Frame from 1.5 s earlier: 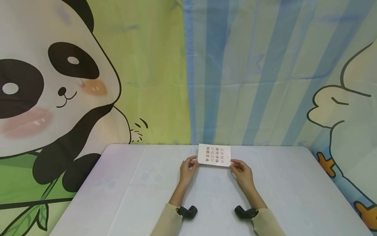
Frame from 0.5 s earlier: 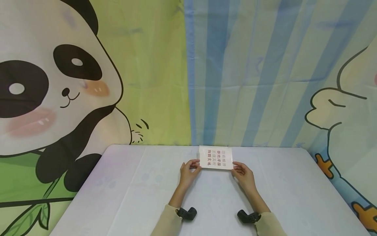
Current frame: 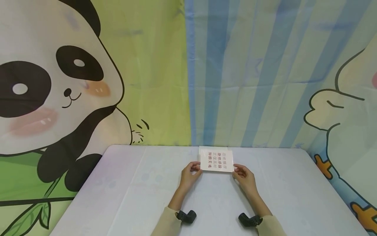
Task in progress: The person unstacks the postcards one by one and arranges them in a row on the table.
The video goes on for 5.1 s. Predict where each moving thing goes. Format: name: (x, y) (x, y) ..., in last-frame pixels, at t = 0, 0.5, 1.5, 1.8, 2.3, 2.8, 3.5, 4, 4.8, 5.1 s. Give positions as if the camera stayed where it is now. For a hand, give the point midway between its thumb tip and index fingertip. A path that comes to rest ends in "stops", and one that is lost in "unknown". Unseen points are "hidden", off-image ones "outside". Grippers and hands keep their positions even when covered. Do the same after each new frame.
cream postcard with large red characters: (217, 161) (220, 163) (230, 165) (232, 166) (237, 168) (243, 170) (252, 172) (258, 172) (268, 175) (268, 176)
left hand: (200, 168) (203, 170) (212, 173) (214, 174) (219, 175) (224, 177) (233, 180) (239, 181) (250, 184) (251, 186)
right hand: (233, 170) (237, 173) (246, 176) (249, 177) (254, 179) (261, 180) (271, 183) (278, 184) (290, 187) (292, 189)

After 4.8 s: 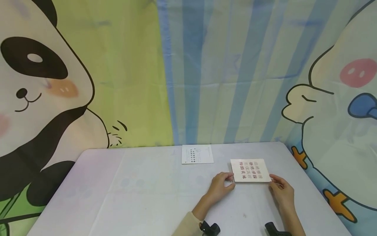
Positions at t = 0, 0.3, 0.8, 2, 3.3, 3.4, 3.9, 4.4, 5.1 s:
left hand: (233, 181) (234, 182) (236, 183) (234, 184) (225, 186) (223, 185) (212, 183) (201, 179) (185, 170)
right hand: (271, 180) (272, 182) (273, 181) (273, 183) (256, 173) (253, 172) (234, 169) (222, 171) (215, 168)

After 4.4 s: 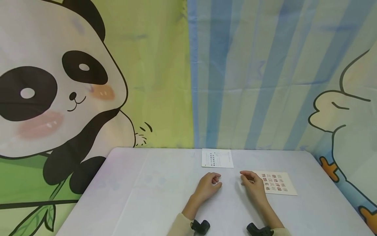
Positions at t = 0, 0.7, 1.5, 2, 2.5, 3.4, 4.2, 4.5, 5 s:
white postcard with small dark text: (217, 158) (217, 158) (217, 158) (218, 158) (218, 158) (219, 160) (219, 162) (221, 164) (223, 168)
left hand: (220, 182) (204, 172) (202, 170) (202, 171) (202, 171) (201, 170) (202, 171) (202, 173) (204, 178)
right hand: (241, 175) (234, 172) (232, 171) (232, 171) (234, 171) (235, 169) (237, 173) (238, 175) (241, 180)

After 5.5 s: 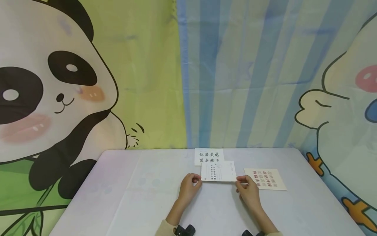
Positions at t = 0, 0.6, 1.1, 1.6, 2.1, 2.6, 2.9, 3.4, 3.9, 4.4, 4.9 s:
white postcard with small dark text: (219, 171) (225, 176) (228, 177) stops
left hand: (200, 182) (206, 187) (209, 189) (211, 189) (211, 189) (211, 188) (210, 188) (207, 185) (203, 179) (198, 174) (195, 169)
right hand: (236, 182) (244, 187) (247, 189) (248, 190) (248, 190) (248, 190) (248, 189) (246, 185) (239, 181) (233, 175) (228, 170)

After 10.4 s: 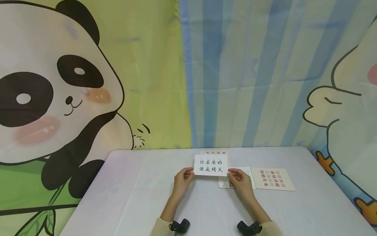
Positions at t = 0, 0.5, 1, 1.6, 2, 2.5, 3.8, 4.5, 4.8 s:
white postcard with large black calligraphy: (211, 165) (208, 168) (205, 172) (201, 176) stops
left hand: (192, 172) (190, 177) (187, 181) (183, 186) (183, 187) (183, 187) (186, 178) (197, 169) (201, 166)
right hand: (228, 173) (225, 177) (221, 182) (218, 185) (217, 187) (217, 188) (219, 183) (223, 173) (225, 168)

